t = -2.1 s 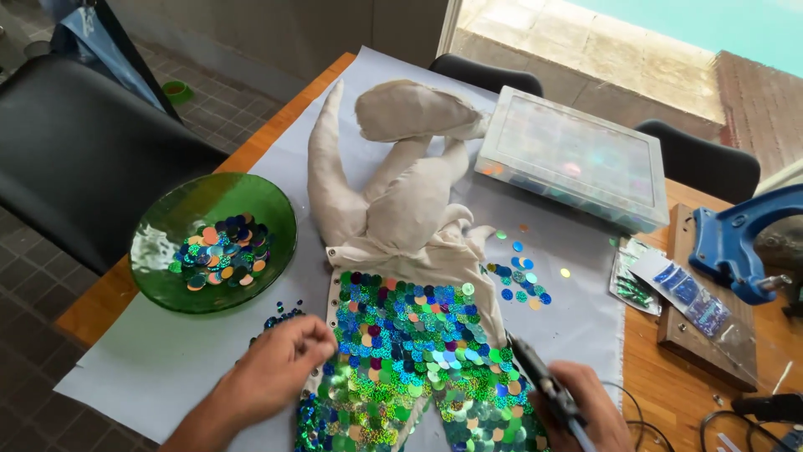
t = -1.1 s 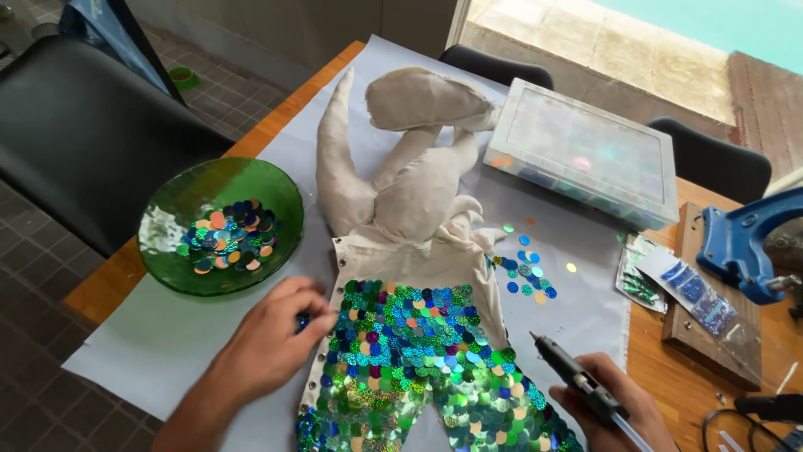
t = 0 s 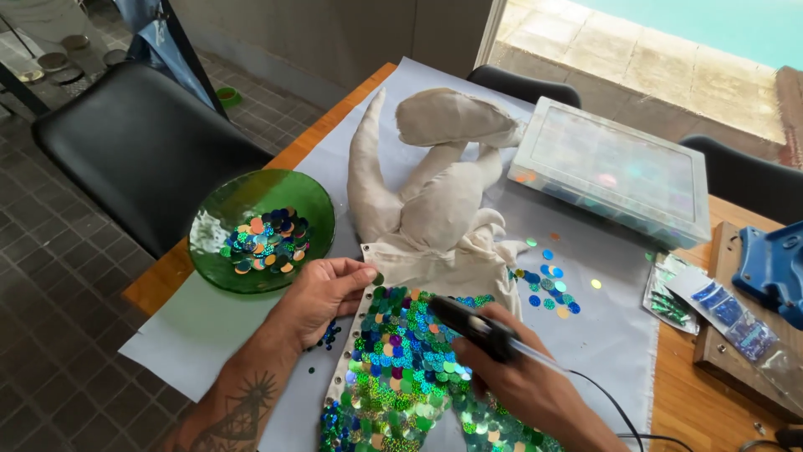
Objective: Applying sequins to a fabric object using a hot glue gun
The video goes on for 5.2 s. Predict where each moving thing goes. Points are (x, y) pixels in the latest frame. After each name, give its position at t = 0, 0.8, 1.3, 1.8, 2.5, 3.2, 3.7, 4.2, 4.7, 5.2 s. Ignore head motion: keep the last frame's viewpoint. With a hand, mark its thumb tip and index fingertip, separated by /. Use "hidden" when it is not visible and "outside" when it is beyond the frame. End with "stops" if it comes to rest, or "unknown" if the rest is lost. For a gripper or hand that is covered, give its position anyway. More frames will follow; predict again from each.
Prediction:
black hot glue gun: (477, 329) (452, 293) (537, 304) (597, 312) (434, 298) (429, 291) (442, 291) (537, 305) (679, 317) (700, 314)
sequined fabric costume: (420, 358) (420, 358) (420, 358) (420, 358) (420, 358) (420, 358) (420, 358) (429, 350) (434, 353) (437, 354)
left hand: (375, 274)/(376, 273) (368, 280)/(366, 285) (414, 330)/(417, 330) (383, 336)/(387, 324) (375, 287)/(377, 284) (373, 282)/(375, 281) (384, 278)/(382, 276) (380, 277)/(359, 268) (380, 281)/(355, 271) (379, 281)/(352, 271)
right hand: (455, 345)/(461, 343) (428, 304)/(430, 320) (486, 314)/(495, 307) (582, 330)/(593, 314) (423, 304)/(432, 333) (419, 296)/(433, 328) (427, 296)/(429, 312) (529, 315)/(514, 353) (696, 321)/(660, 298) (710, 328)/(669, 318)

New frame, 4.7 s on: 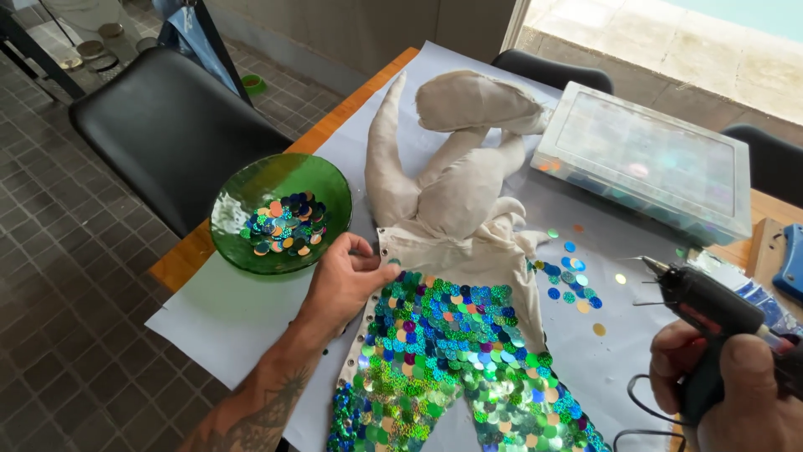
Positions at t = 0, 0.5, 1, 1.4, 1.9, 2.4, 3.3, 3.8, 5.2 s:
black hot glue gun: (715, 316) (748, 316) (675, 286) (680, 287) (510, 293) (449, 274) (448, 276) (447, 301) (620, 353)
sequined fabric costume: (449, 342) (460, 345) (466, 349) (473, 346) (448, 341) (417, 331) (415, 330) (413, 335) (450, 333)
left hand: (397, 268)/(372, 257) (396, 268)/(369, 257) (394, 273)/(398, 254) (413, 284)/(414, 272) (409, 286)/(418, 269) (402, 285)/(400, 246) (402, 283)/(403, 247) (401, 285)/(403, 246) (403, 285)/(409, 246)
right hand: (736, 321)/(694, 295) (750, 330)/(703, 317) (630, 293)/(622, 286) (635, 276)/(622, 309) (499, 302)/(503, 342) (448, 288)/(459, 320) (445, 293)/(466, 320) (445, 324)/(461, 306) (568, 280)/(564, 280)

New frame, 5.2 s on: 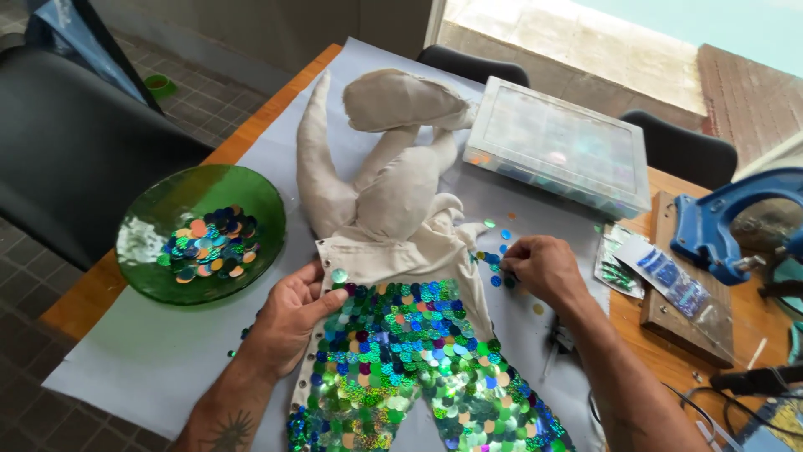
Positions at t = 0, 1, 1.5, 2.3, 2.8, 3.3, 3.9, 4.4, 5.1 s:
blue-green holographic sequin: (504, 264) (415, 271) (352, 276) (372, 276) (349, 275) stops
left hand: (349, 294)/(351, 252) (351, 293)/(351, 270) stops
right hand: (507, 265)/(503, 266) (400, 286)/(402, 239) (352, 282)/(372, 240) (374, 286)/(372, 273) (348, 278)/(354, 276) (352, 273)/(357, 274) (346, 278)/(356, 269) (383, 263)/(389, 254) (431, 291)/(427, 282)

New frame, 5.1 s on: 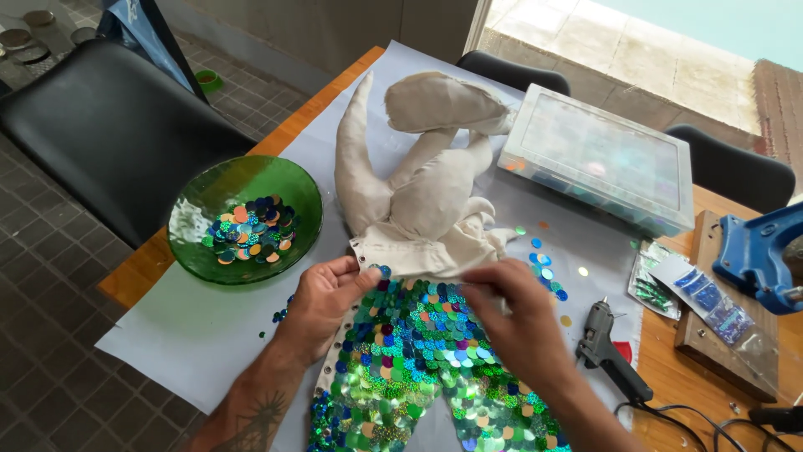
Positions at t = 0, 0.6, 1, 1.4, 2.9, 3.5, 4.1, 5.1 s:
black hot glue gun: (600, 342) (600, 342) (600, 342) (600, 342) (600, 342) (603, 342) (582, 314) (436, 291)
right hand: (463, 292)/(460, 283) (378, 283)/(382, 270) (374, 283)/(387, 268) (376, 285)/(383, 266) (460, 306)/(471, 259) (618, 383)/(632, 338) (561, 324)/(535, 311) (430, 298)/(452, 325)

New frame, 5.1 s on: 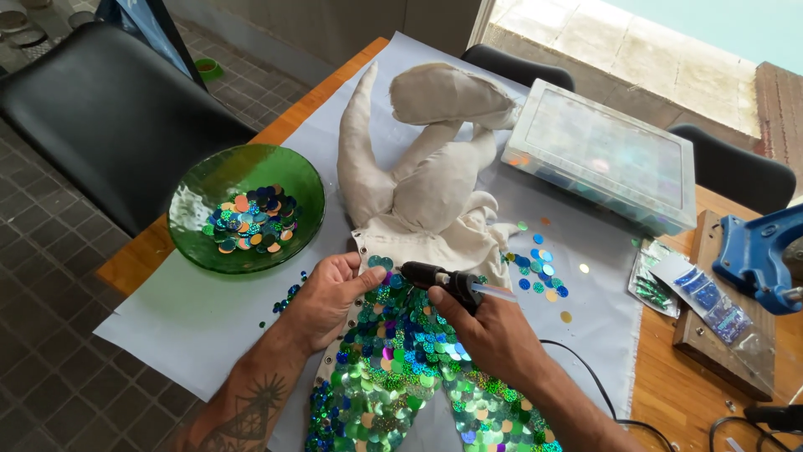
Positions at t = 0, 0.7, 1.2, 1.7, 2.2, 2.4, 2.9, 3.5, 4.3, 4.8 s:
black hot glue gun: (447, 282) (615, 323) (620, 337) stops
teal sequin: hidden hidden hidden hidden (534, 268) (542, 268) (501, 274) (394, 266) stops
left hand: (387, 270)/(393, 267) (383, 271)/(387, 266) (395, 260)/(386, 267) (395, 262)/(389, 263) (399, 264)/(393, 269) stops
right hand: (434, 291)/(454, 318) (615, 348)/(634, 314) (547, 272)/(543, 265) (535, 270)/(537, 264) (537, 276)/(534, 264) (546, 273)/(542, 259) (500, 278)/(500, 268) (400, 273)/(410, 241) (425, 262)/(436, 237) (439, 279)/(444, 260)

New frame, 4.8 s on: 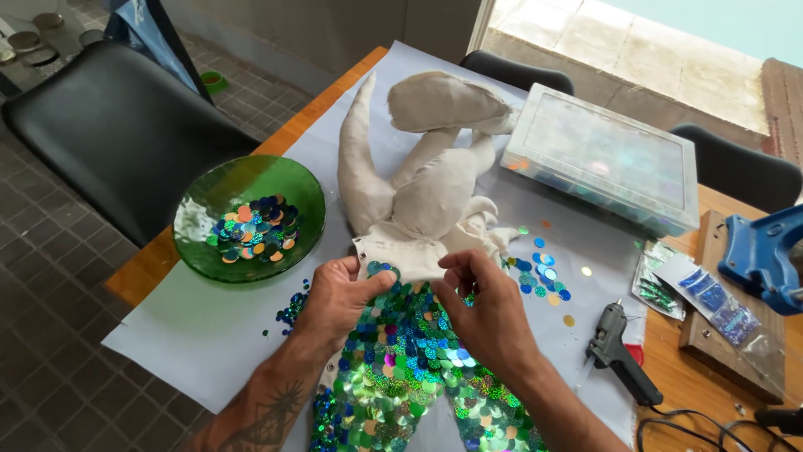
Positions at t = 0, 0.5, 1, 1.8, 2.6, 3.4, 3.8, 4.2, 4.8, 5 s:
black hot glue gun: (611, 344) (611, 344) (611, 344) (611, 344) (626, 301) (452, 285) (447, 304) (611, 336) (639, 353) (639, 353)
left hand: (400, 274)/(385, 278) (388, 269)/(389, 271) (391, 275)/(386, 275) (420, 274)/(416, 272) (398, 289)/(400, 279) (397, 285)/(394, 278) (399, 285)/(386, 283) (396, 286)/(395, 276) (403, 281)/(385, 284) (404, 279)/(384, 283)
right hand: (438, 288)/(442, 269) (510, 315)/(517, 287) (509, 314)/(511, 292) (641, 449)/(646, 425) (616, 320)/(622, 314) (445, 300)/(466, 327) (438, 320)/(461, 317) (632, 365)/(638, 335) (525, 278)/(527, 269) (525, 281)/(526, 273)

